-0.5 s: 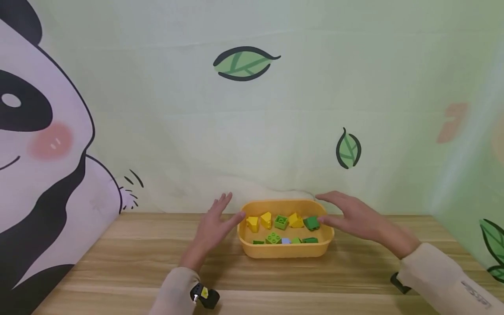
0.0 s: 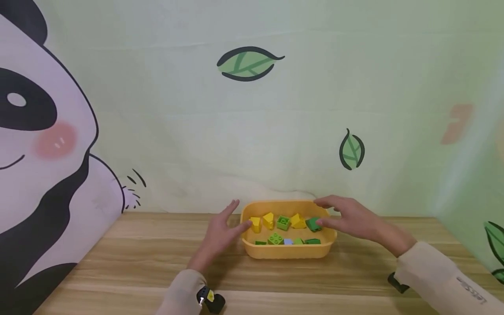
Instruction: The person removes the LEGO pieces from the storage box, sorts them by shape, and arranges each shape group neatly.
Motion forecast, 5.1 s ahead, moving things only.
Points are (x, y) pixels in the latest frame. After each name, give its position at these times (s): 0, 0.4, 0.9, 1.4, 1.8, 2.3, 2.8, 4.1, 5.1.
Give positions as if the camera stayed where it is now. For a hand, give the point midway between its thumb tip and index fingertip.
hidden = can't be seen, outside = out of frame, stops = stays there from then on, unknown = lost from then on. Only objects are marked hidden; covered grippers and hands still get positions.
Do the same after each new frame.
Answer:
light green square LEGO brick: (298, 242) (298, 242) (298, 242) (298, 242) (298, 242) (295, 241) (295, 240) (297, 223) (287, 233)
right hand: (307, 208) (303, 213) (297, 220) (292, 227) (290, 232) (288, 233) (288, 234) (292, 217) (284, 228)

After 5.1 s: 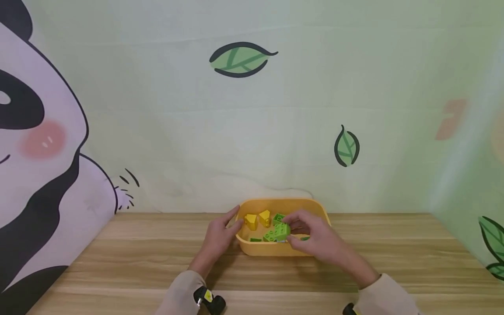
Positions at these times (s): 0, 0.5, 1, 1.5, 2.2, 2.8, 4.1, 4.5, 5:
light green square LEGO brick: (282, 231) (270, 243) (258, 254) (252, 266) (251, 277) (251, 278) (247, 281) stops
right hand: (279, 226) (267, 236) (257, 246) (251, 257) (250, 266) (250, 268) (248, 268) (248, 260) (256, 234)

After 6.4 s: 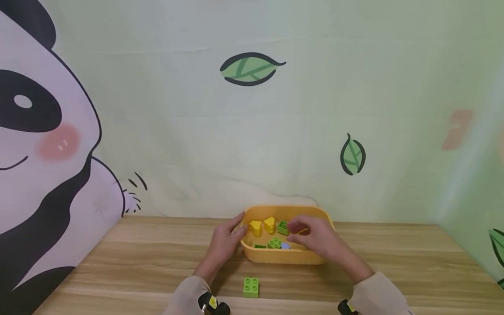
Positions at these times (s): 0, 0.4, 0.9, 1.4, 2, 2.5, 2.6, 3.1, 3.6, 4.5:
light blue square LEGO brick: (285, 246) (285, 246) (285, 245) (286, 245) (288, 241) (288, 239) (289, 237) (289, 227) (287, 226) (282, 236)
right hand: (281, 227) (279, 232) (278, 237) (278, 237) (280, 234) (281, 231) (281, 228) (281, 217) (279, 217) (273, 228)

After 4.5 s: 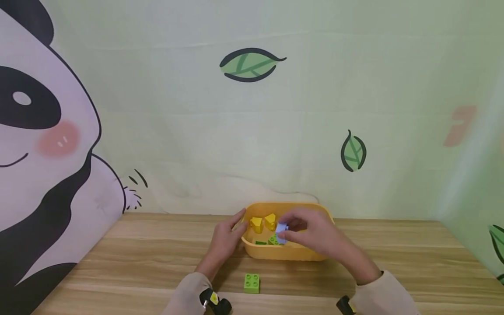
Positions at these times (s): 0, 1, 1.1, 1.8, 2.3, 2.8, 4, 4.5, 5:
light blue square LEGO brick: (282, 233) (274, 261) (274, 264) (276, 280) (276, 282) stops
right hand: (273, 225) (265, 252) (265, 255) (266, 271) (264, 273) (263, 275) (267, 276) (267, 270) (267, 247)

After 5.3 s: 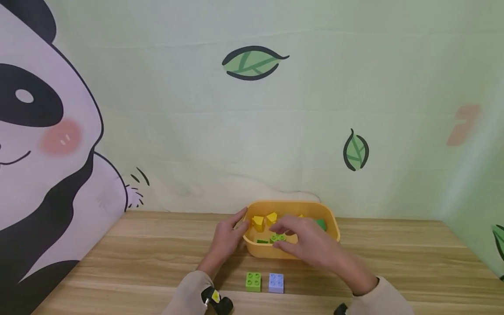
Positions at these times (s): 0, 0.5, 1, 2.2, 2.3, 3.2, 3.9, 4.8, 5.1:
right hand: (267, 233) (271, 223) (274, 221) (273, 227) stops

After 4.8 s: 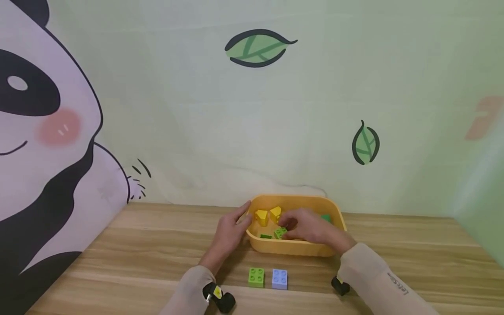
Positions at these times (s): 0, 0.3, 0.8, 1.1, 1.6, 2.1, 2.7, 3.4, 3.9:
light green square LEGO brick: (280, 233) (281, 233) (281, 233) (281, 233) (281, 233) (282, 232) (283, 228) (291, 228) (297, 240)
right hand: (275, 226) (276, 226) (275, 226) (275, 226) (276, 226) (275, 225) (277, 221) (284, 223) (291, 235)

